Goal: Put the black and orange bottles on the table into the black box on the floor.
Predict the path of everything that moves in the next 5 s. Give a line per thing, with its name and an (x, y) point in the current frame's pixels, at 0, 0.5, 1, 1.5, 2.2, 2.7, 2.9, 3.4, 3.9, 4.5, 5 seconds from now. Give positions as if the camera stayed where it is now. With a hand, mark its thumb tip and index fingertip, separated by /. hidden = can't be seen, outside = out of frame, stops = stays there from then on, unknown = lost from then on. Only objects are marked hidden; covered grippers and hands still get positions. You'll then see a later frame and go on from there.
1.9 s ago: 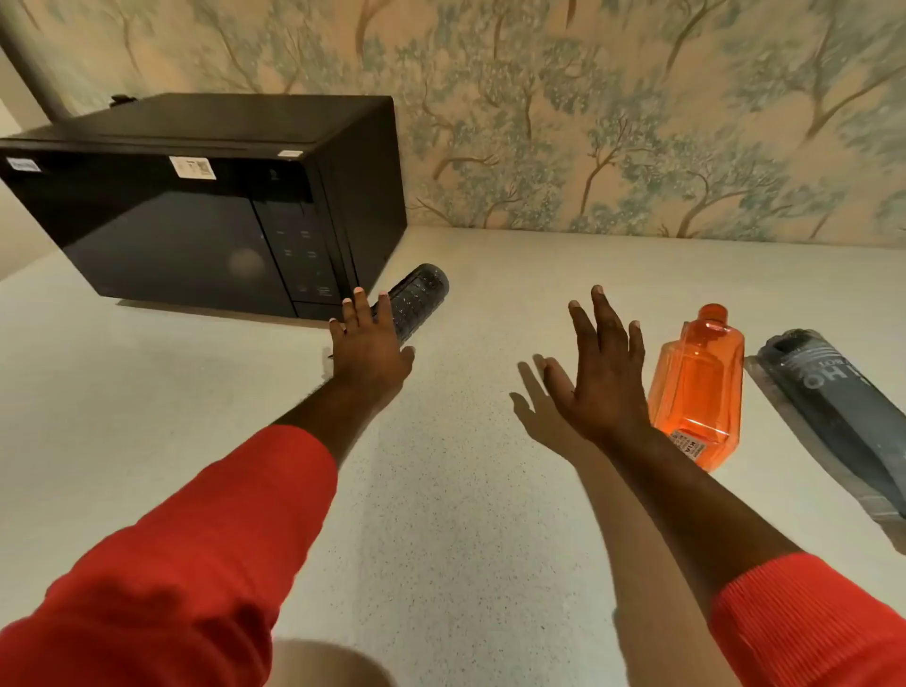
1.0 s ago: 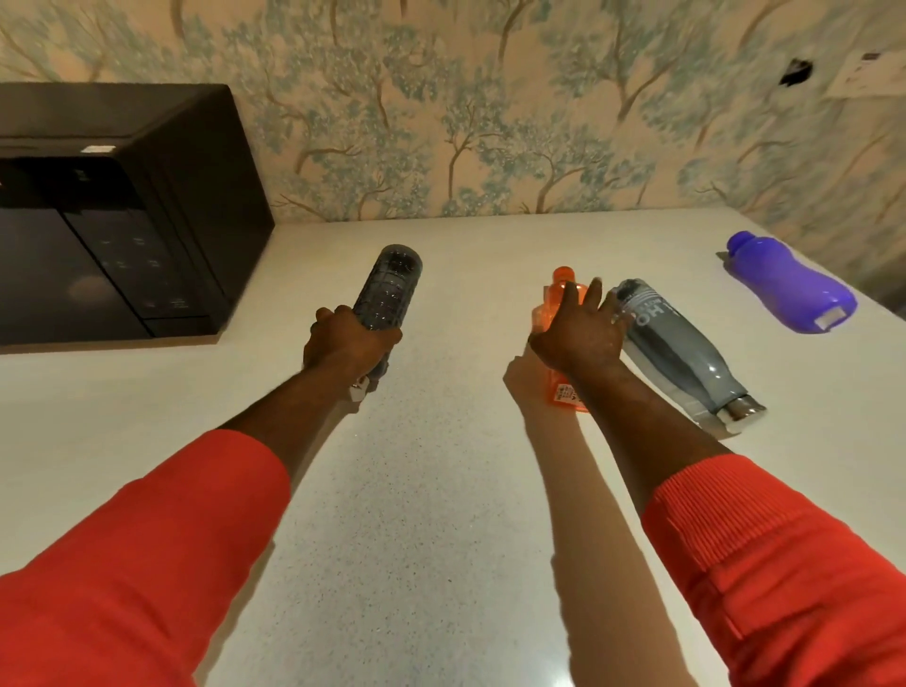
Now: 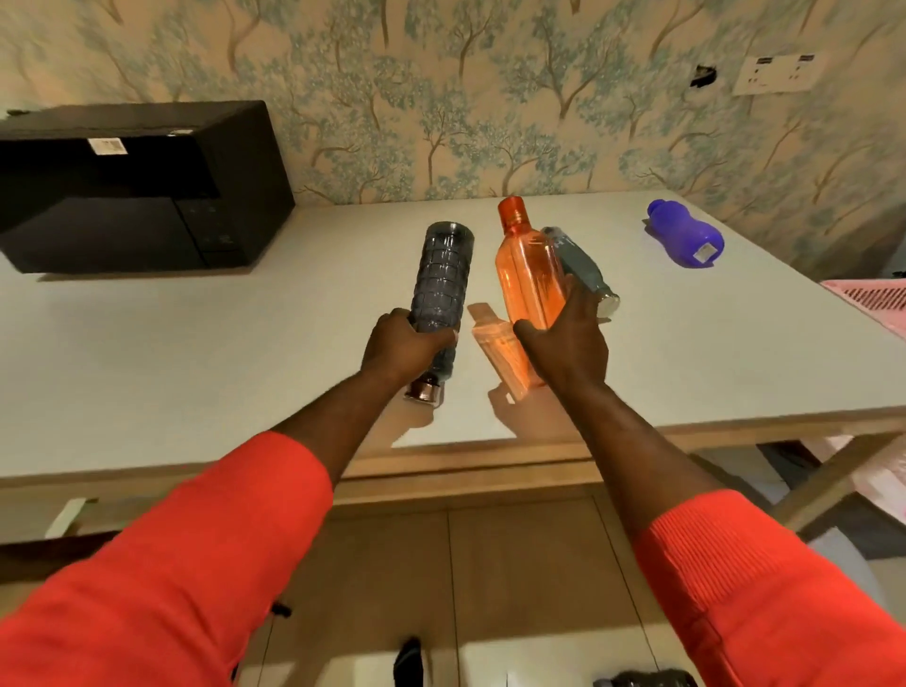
black textured bottle with metal cap: (439, 302) (522, 399) (646, 608) outside outside outside outside outside outside outside hidden
orange square bottle with orange cap: (532, 285) (672, 453) outside outside outside outside outside outside outside hidden hidden
left hand: (456, 342)/(430, 333) (570, 487)/(525, 455) outside outside outside outside outside outside outside outside outside
right hand: (519, 326)/(572, 284) (635, 484)/(706, 429) outside outside outside outside outside outside outside outside outside

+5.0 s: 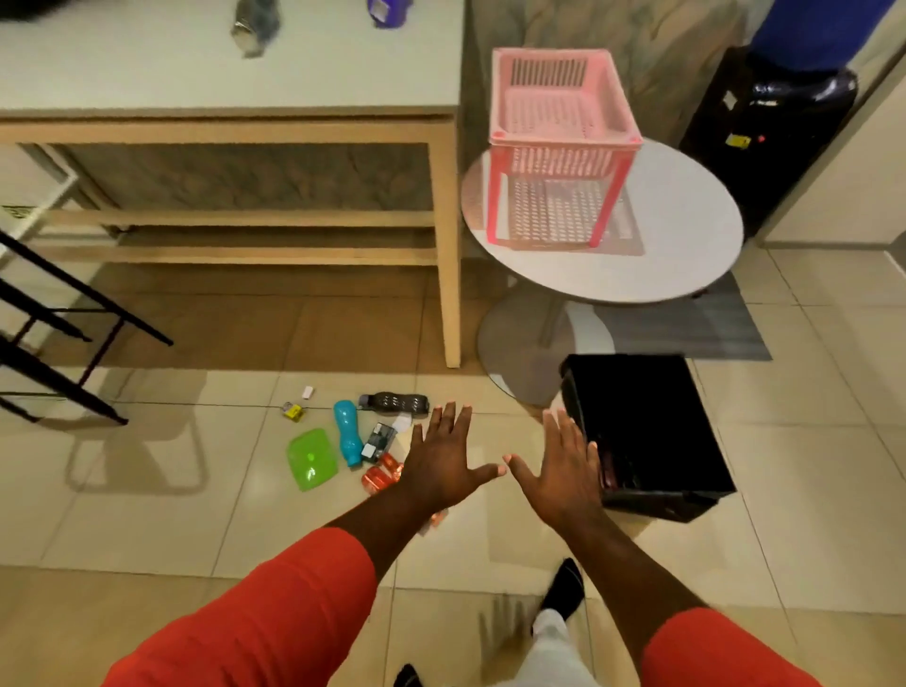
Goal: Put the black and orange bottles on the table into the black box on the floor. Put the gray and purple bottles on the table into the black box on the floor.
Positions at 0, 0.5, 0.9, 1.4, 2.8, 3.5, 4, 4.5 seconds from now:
gray bottle with white lettering and metal cap: (255, 20) (255, 20) (255, 20) (255, 20) (255, 20) (266, 16) (254, 18) (209, 28)
purple plastic bottle: (388, 10) (388, 10) (388, 10) (388, 10) (388, 10) outside (369, 6) (316, 40)
left hand: (496, 461)/(457, 400) (272, 435)/(229, 375) (130, 336)/(90, 292) (42, 197)/(9, 162) outside outside outside outside
right hand: (502, 450)/(541, 410) (285, 431)/(327, 372) (180, 334)/(218, 289) (86, 207)/(112, 165) outside outside (315, 2)/outside (242, 29)/(278, 35)

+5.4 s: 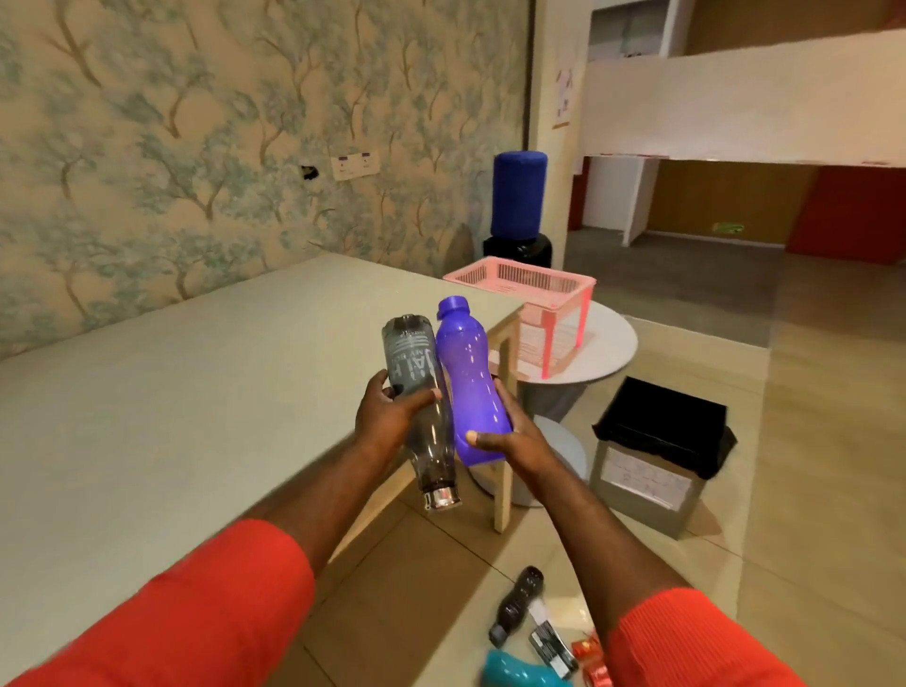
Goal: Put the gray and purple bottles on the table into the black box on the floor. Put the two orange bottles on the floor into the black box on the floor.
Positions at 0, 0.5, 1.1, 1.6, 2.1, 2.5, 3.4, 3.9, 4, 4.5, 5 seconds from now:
gray bottle with white lettering and metal cap: (422, 405) (667, 446) (775, 439) (737, 396) (694, 392) (678, 406) (675, 442) (675, 442) (675, 442) hidden hidden
purple plastic bottle: (471, 382) (686, 423) (798, 448) (751, 411) (689, 414) (677, 425) (623, 438) stops
left hand: (447, 400)/(419, 378) (745, 450)/(709, 426) (858, 433)/(814, 406) (809, 366)/(767, 354) (765, 345)/(734, 342) (732, 347)/(703, 352) (727, 359)/(684, 357) (759, 371)/(707, 366) (763, 376)/(708, 370) (766, 447)/(698, 437) (751, 531)/(672, 518)
right hand: (478, 446)/(496, 387) (775, 446)/(789, 440) (869, 438)/(885, 429) (813, 375)/(822, 366) (764, 351)/(762, 347) (737, 351)/(734, 348) (728, 359)/(722, 346) (753, 374)/(738, 354) (755, 379)/(739, 358) (757, 448)/(734, 416) (744, 526)/(704, 483)

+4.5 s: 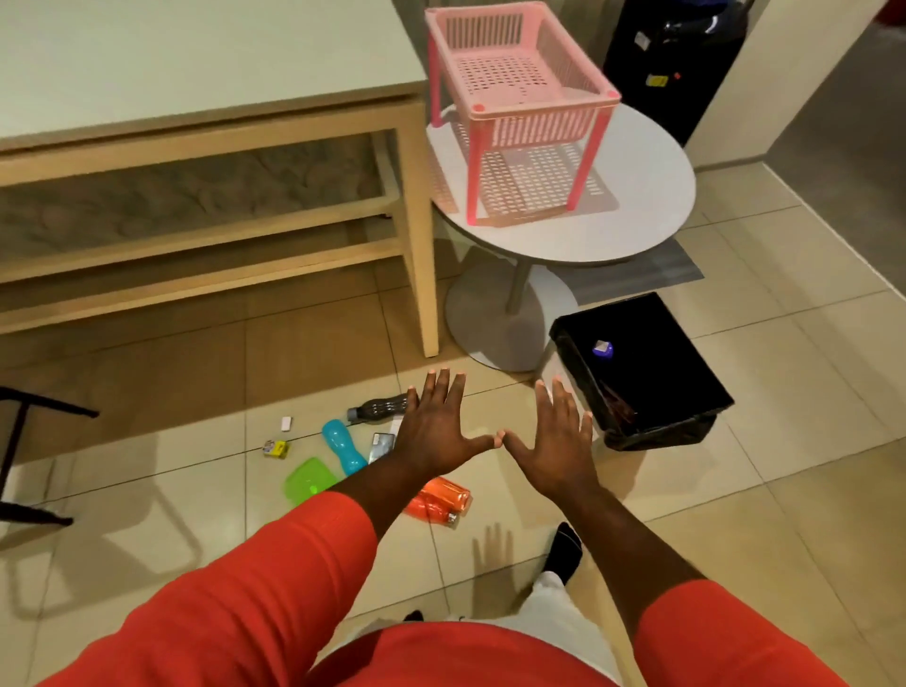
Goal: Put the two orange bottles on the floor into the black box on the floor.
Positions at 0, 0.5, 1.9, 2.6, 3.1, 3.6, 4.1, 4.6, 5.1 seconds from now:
red-orange round bottle with metal cap: (429, 510) (429, 510) (429, 510) (413, 513) (389, 511) (369, 451) (414, 385) (538, 330) (650, 310)
orange square bottle with orange cap: (447, 493) (447, 493) (447, 493) (435, 492) (449, 485) (464, 432) (510, 400) (584, 365) (645, 372)
left hand: (501, 434)/(459, 371) (351, 479)/(313, 412) (391, 511)/(379, 473) (393, 504)/(398, 484) (366, 519)/(365, 494) (349, 482)/(334, 456) (404, 409)/(392, 379) (545, 354)/(523, 336) (673, 326)/(650, 321)
right hand: (502, 428)/(541, 382) (355, 471)/(394, 412) (404, 487)/(426, 459) (421, 496)/(433, 469) (425, 485)/(449, 459) (418, 442)/(460, 415) (445, 400)/(506, 380) (574, 344)/(630, 330) (688, 323)/(728, 312)

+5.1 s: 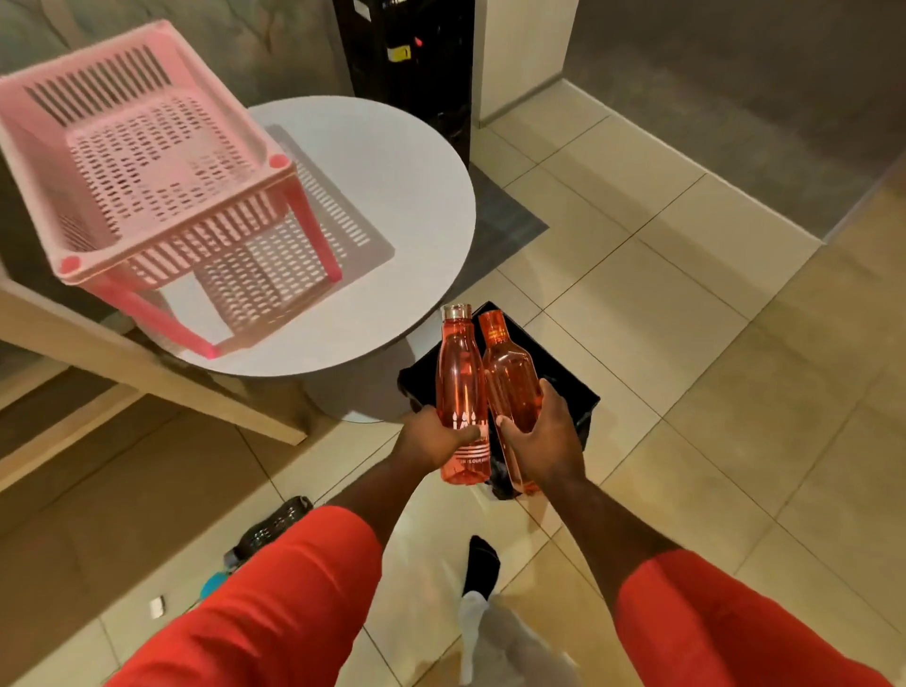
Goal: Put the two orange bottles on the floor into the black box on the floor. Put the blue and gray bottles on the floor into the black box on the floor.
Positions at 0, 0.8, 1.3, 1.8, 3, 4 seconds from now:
red-orange round bottle with metal cap: (462, 398) (484, 397) hidden hidden hidden hidden
blue plastic bottle: (214, 585) (214, 585) (214, 585) (214, 585) (214, 585) (228, 604)
left hand: (485, 427)/(466, 412) (497, 413)/(448, 368) (447, 470)/(387, 417) (312, 590)/(250, 525) (118, 670)/outside (254, 603)/(217, 621)
right hand: (501, 415)/(541, 378) (507, 408)/(537, 369) (448, 464)/(479, 404) (315, 574)/(348, 490) (135, 648)/(129, 584) (272, 549)/(250, 530)

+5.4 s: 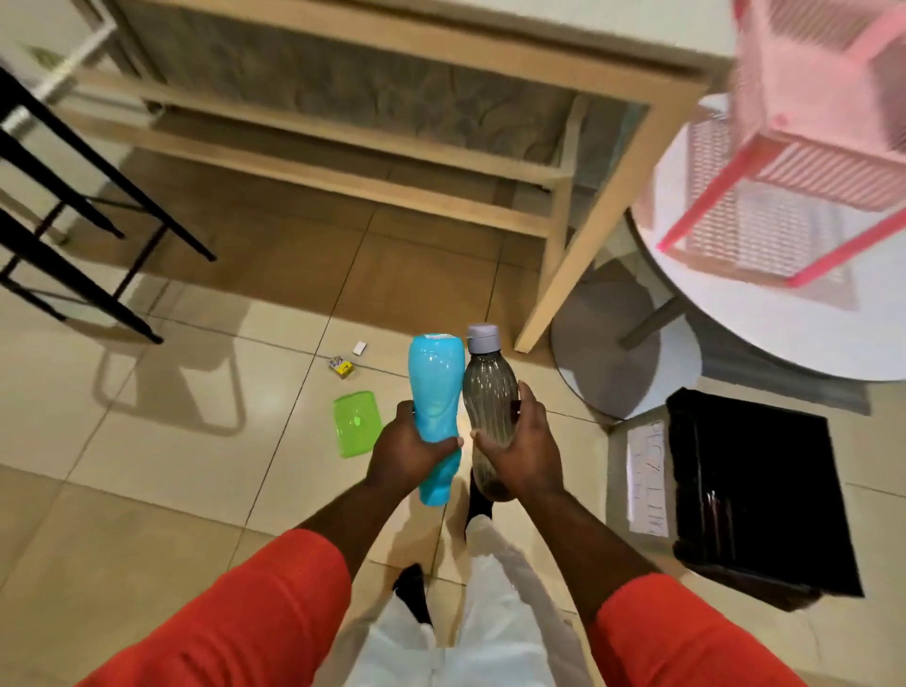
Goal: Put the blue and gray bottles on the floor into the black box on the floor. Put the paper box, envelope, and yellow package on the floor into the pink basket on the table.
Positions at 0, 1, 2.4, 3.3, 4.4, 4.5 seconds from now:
blue plastic bottle: (436, 411) (804, 512) outside hidden hidden hidden
dark gray bottle with lavender-gray cap: (491, 411) (877, 543) outside hidden hidden hidden
left hand: (464, 444)/(426, 413) (847, 558)/(784, 493) (873, 585)/(799, 484) (581, 679)/(509, 542) (387, 444)/(333, 386) (376, 430)/(328, 372)
right hand: (476, 436)/(524, 385) (844, 556)/outside (895, 593)/outside (623, 678)/(679, 580) (408, 436)/(444, 375) (397, 422)/(435, 367)

